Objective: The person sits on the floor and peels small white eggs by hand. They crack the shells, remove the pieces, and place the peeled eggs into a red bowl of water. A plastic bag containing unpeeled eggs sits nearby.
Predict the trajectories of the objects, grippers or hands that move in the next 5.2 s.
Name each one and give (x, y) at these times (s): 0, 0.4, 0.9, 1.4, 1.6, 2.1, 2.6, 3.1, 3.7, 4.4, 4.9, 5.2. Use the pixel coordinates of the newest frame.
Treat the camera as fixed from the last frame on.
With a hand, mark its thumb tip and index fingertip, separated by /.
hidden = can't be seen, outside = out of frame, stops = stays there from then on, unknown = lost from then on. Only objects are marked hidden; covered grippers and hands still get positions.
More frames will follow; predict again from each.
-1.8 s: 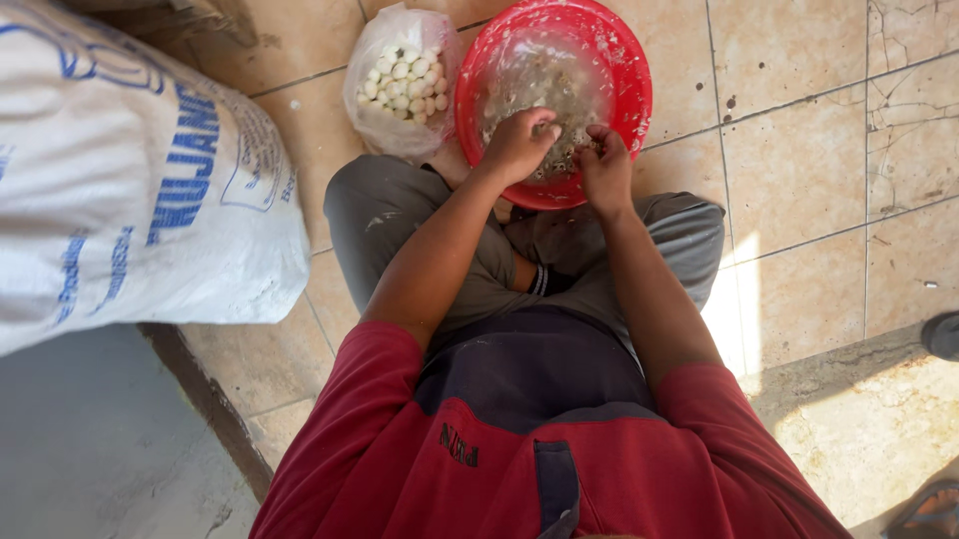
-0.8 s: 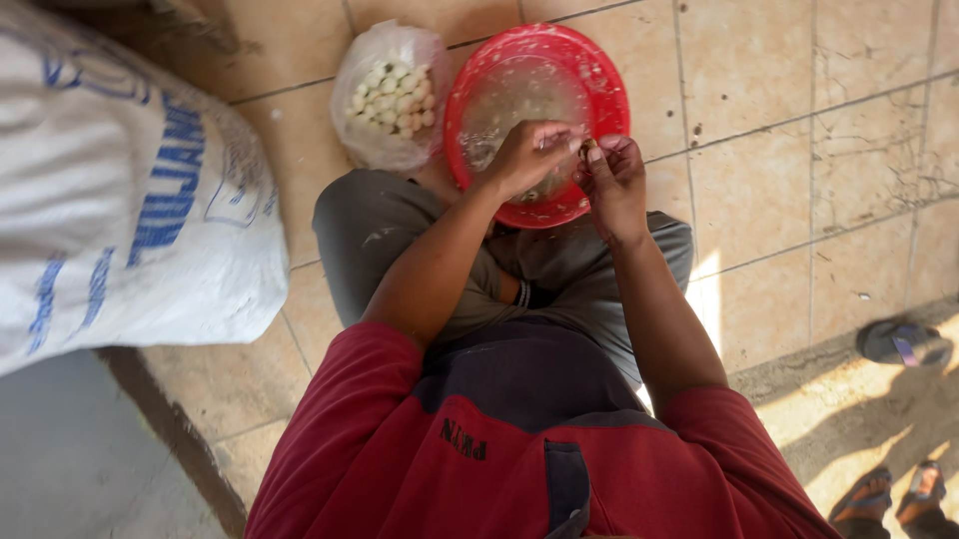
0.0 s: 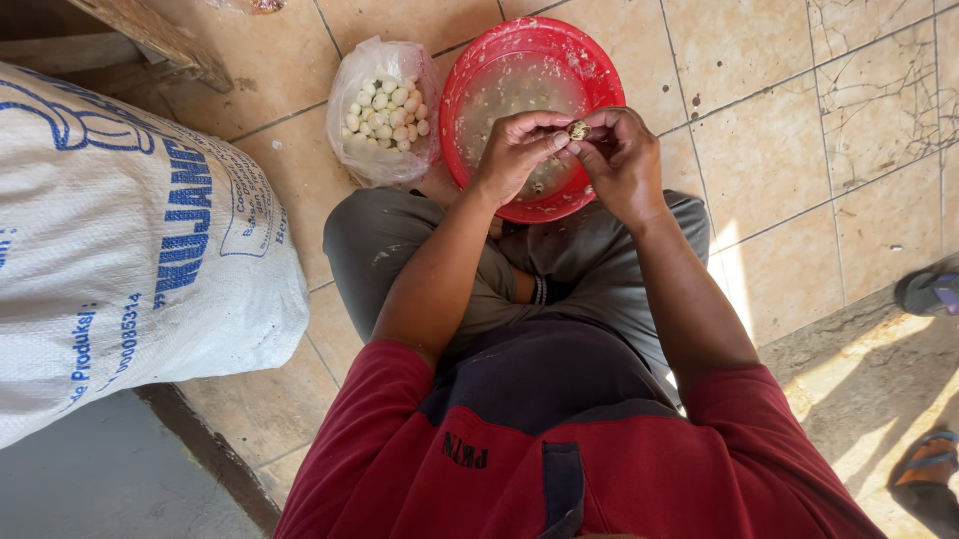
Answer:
right hand: (572, 143)/(586, 122) (573, 150)/(582, 134) (577, 148)/(579, 138) (589, 143)/(591, 133) (588, 144)/(595, 133) (594, 144)/(598, 137) (586, 144)/(586, 136) (596, 134)/(600, 123) (607, 132)/(598, 122) (579, 141)/(581, 131) (586, 144)/(586, 134) (600, 132)/(590, 122)

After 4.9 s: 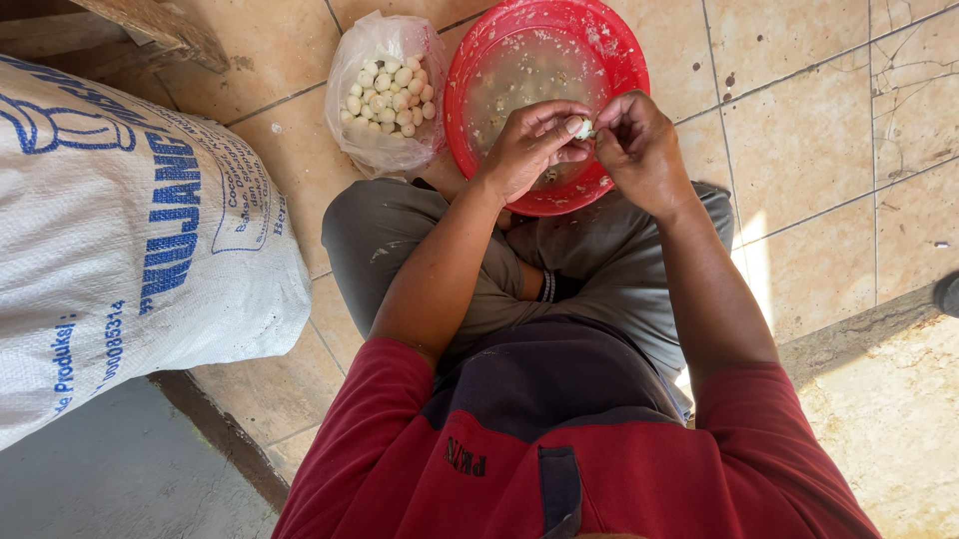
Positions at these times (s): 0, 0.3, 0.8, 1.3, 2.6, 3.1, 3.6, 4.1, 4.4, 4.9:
left hand: (573, 123)/(589, 113) (569, 119)/(581, 111) (575, 122)/(587, 116) (570, 126)/(576, 97) (581, 139)/(587, 114) (574, 130)/(594, 117) (571, 125)/(584, 110) (571, 125)/(582, 107) (576, 137)/(579, 118) (567, 118)/(582, 102)
right hand: (604, 132)/(605, 122) (620, 120)/(609, 110) (603, 116)/(607, 107) (593, 118)/(598, 111) (603, 123)/(607, 118) (620, 120)/(613, 114) (625, 127)/(609, 125) (616, 123)/(609, 113) (602, 123)/(600, 114) (607, 118)/(608, 106)

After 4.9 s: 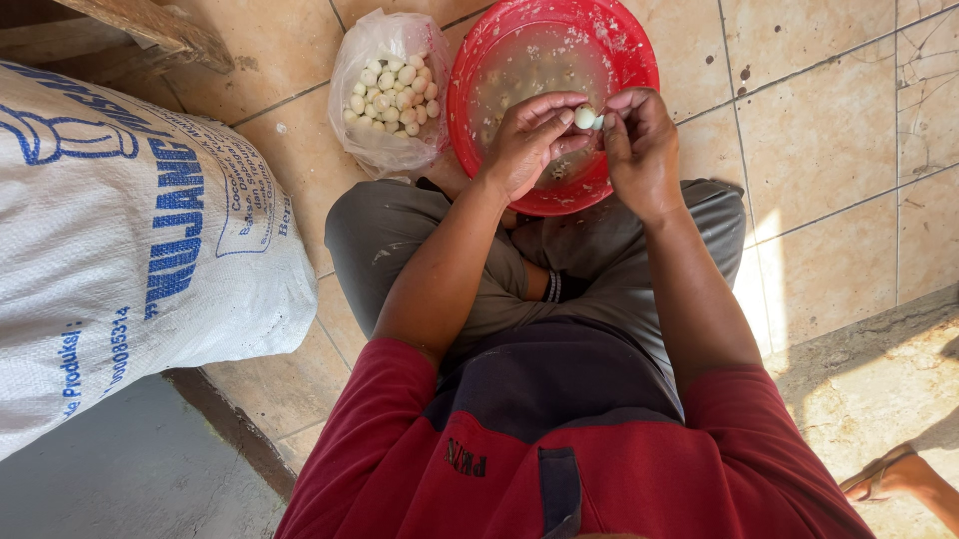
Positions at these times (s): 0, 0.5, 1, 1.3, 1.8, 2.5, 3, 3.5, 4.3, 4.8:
small quail egg: (586, 118) (581, 122) (590, 131) (586, 118) (493, 80) hidden hidden hidden hidden hidden
left hand: (569, 114)/(584, 97) (586, 138)/(591, 100) (591, 145)/(591, 115) (577, 126)/(594, 97) (481, 74)/(495, 70) (521, 82)/(516, 70) (461, 57)/(469, 56) (475, 55)/(487, 56) (481, 63)/(491, 62) (490, 64)/(499, 65)
right hand: (609, 114)/(610, 102) (632, 114)/(622, 108) (604, 123)/(608, 118) (607, 120)/(610, 107) (594, 114)/(590, 109) (570, 115)/(569, 98) (547, 116)/(543, 104) (507, 134)/(502, 122) (503, 176)/(500, 162) (496, 197)/(482, 178)

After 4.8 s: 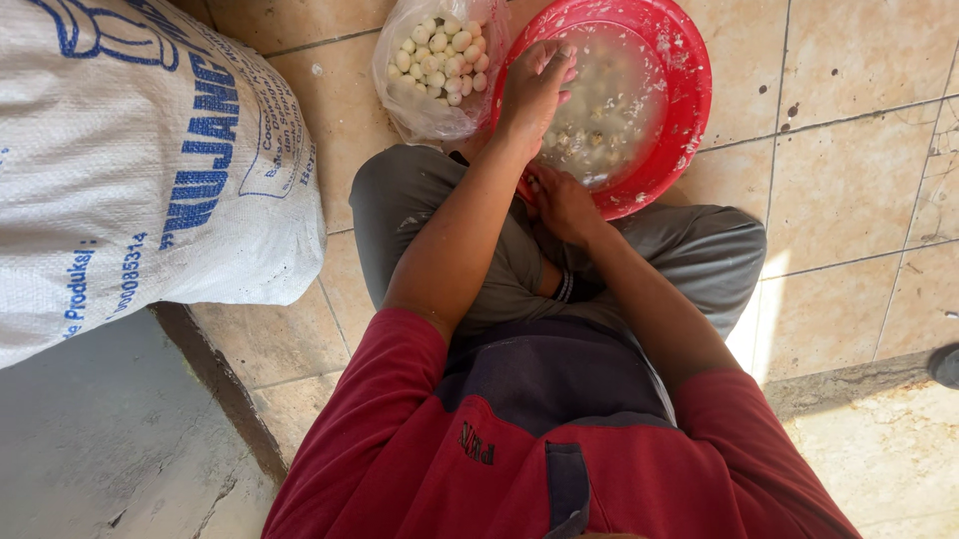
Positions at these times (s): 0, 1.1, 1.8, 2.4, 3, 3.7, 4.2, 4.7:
small quail egg: hidden hidden (656, 114) (658, 130) (653, 138) (652, 142) (657, 129) (658, 133)
left hand: (566, 49)/(572, 53) (571, 52)/(578, 57) (649, 127)/(663, 97) (645, 129)/(662, 108) (642, 131)/(655, 124) (645, 134)/(664, 125) (642, 131)/(656, 114) (647, 145)/(652, 124)
right hand: (539, 188)/(528, 166) (540, 184)/(529, 164) (668, 126)/(673, 117) (672, 129)/(683, 120) (672, 138)/(677, 130) (679, 133)/(683, 127) (672, 136)/(677, 128) (675, 129)/(687, 123)

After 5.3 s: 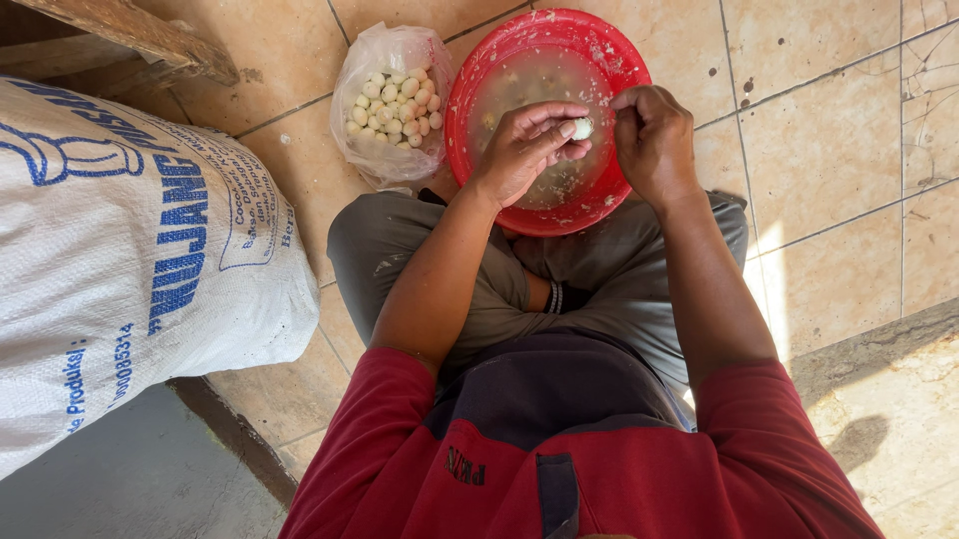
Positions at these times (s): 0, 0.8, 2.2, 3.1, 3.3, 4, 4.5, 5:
right hand: (628, 111)/(620, 106) (602, 109)/(602, 104) (595, 122)/(592, 114) (582, 124)/(586, 113) (588, 126)/(588, 117) (605, 128)/(597, 116) stops

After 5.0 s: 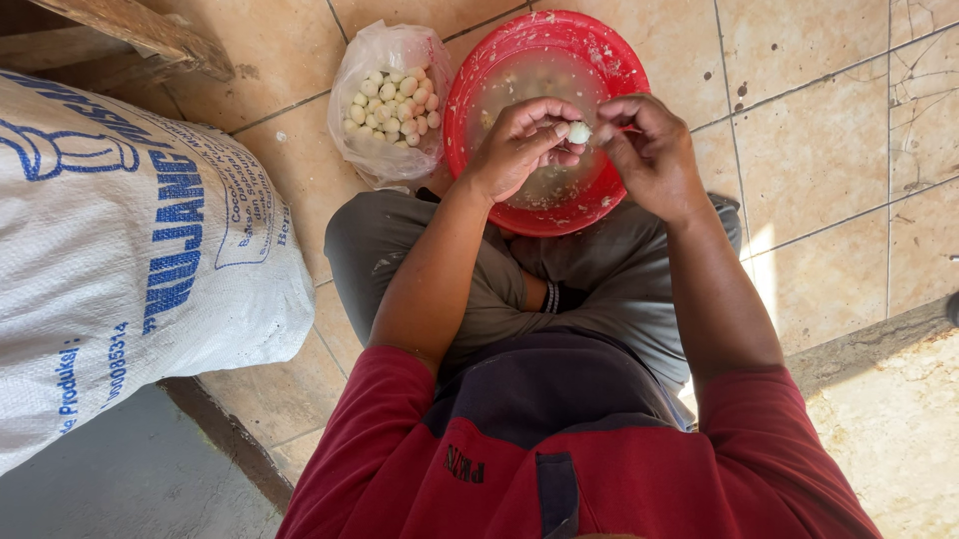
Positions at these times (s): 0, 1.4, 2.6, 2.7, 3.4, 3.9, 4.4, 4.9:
small quail egg: hidden (546, 121) (579, 131) (581, 131) (573, 122) (570, 127) (570, 129) (576, 135)
left hand: (564, 128)/(578, 119) (547, 145)/(573, 95) (582, 141)/(581, 120) (582, 141)/(581, 120) (565, 130)/(570, 106) (572, 138)/(561, 118) (571, 140)/(561, 120) (577, 147)/(567, 125)
right hand: (603, 131)/(602, 114) (559, 145)/(567, 125) (593, 129)/(598, 118) (598, 126)/(604, 116) (618, 111)/(607, 109) (587, 128)/(588, 120) (589, 134)/(587, 121) (593, 128)/(598, 121)

